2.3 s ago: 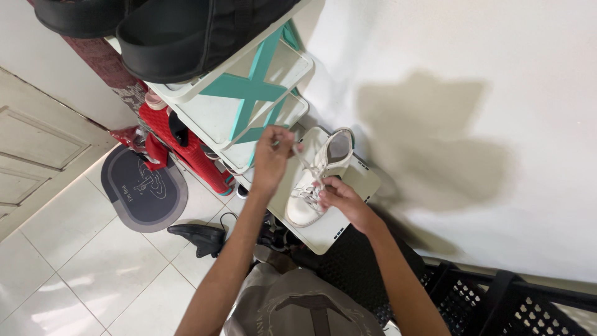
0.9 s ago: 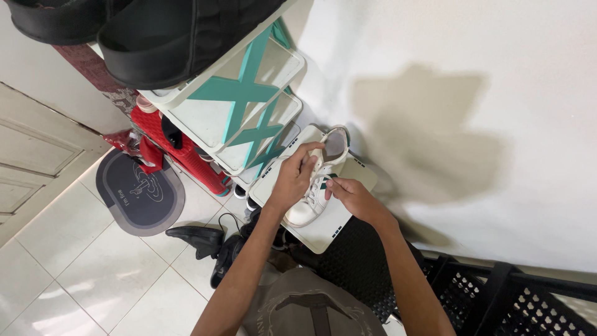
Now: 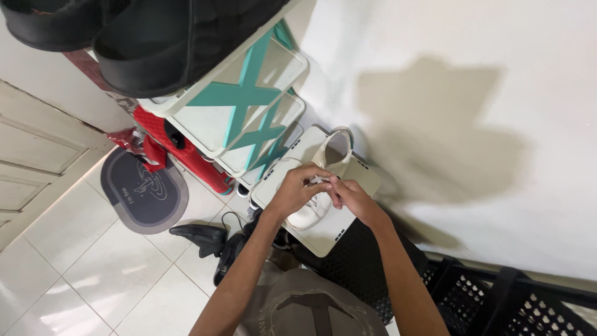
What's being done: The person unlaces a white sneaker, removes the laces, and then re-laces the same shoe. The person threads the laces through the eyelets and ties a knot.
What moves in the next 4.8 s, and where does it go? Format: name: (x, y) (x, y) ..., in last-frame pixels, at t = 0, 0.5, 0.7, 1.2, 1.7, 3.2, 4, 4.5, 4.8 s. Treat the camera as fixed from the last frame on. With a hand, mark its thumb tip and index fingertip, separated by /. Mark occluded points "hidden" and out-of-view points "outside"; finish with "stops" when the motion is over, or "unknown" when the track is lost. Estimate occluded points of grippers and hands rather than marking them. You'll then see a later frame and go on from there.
white shoelace: (316, 189) (318, 186) (320, 178) (322, 186) (319, 184) (310, 185) (303, 183) (316, 177) (310, 172)
left hand: (329, 187)/(330, 177) (322, 175)/(324, 169) (326, 176)/(325, 175) (327, 172)/(327, 168) (321, 169)/(320, 170) (299, 172)/(302, 171) (291, 184)/(289, 178) (310, 189)/(304, 174) (322, 209)/(305, 186)
right hand: (334, 176)/(336, 200) (330, 169)/(328, 156) (328, 180)/(332, 166) (334, 182)/(340, 175) (333, 181)/(339, 176) (331, 185)/(331, 191) (323, 182)/(321, 191) (332, 182)/(328, 192) (331, 190)/(327, 197)

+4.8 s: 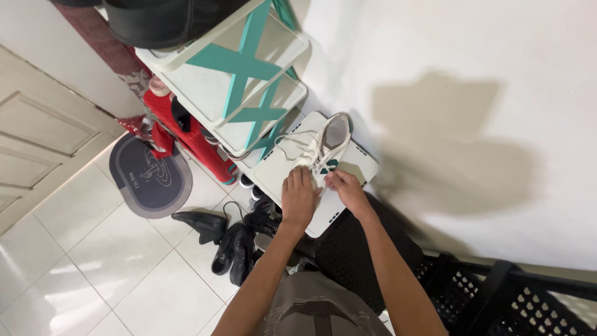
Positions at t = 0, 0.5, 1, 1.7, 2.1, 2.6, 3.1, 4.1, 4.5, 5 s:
white shoelace: (311, 155) (318, 163) (315, 162) (318, 161) (313, 168) (312, 163) (311, 160) (316, 162) (318, 168) (316, 169)
left hand: (319, 191)/(304, 167) (319, 191)/(305, 167) (320, 189)/(305, 166) (320, 190)/(304, 166) (304, 154)/(305, 142) (303, 140)/(301, 142) (303, 135)/(297, 131) (315, 153)/(314, 149) (316, 157)/(316, 154) (305, 151)/(305, 151)
right hand: (330, 173)/(326, 180) (438, 162)/(427, 181) (320, 168)/(329, 173) (382, 174)/(380, 182) (330, 160)/(338, 157) (337, 157)/(337, 158) (374, 139)/(367, 138) (323, 145)/(322, 143) (319, 150)/(324, 146) (327, 157)/(325, 146)

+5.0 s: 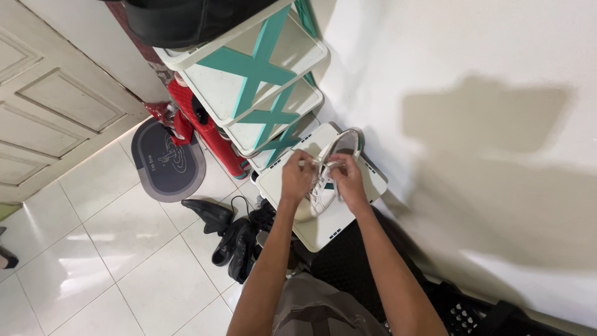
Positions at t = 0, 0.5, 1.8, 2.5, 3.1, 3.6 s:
white sneaker with green stripes: (326, 175) (326, 176) (324, 177) (327, 177) (311, 171) (293, 167)
white shoelace: (318, 180) (318, 182) (314, 181) (321, 181) (298, 173) (286, 172)
left hand: (310, 161)/(310, 161) (300, 160)/(302, 158) (287, 146)/(286, 131) (313, 168)/(318, 159) (285, 167)/(295, 153) (285, 140)/(299, 125)
right hand: (331, 170)/(331, 158) (335, 166)/(334, 157) (341, 160)/(336, 157) (341, 160)/(335, 157) (356, 162)/(353, 155) (316, 197)/(305, 207)

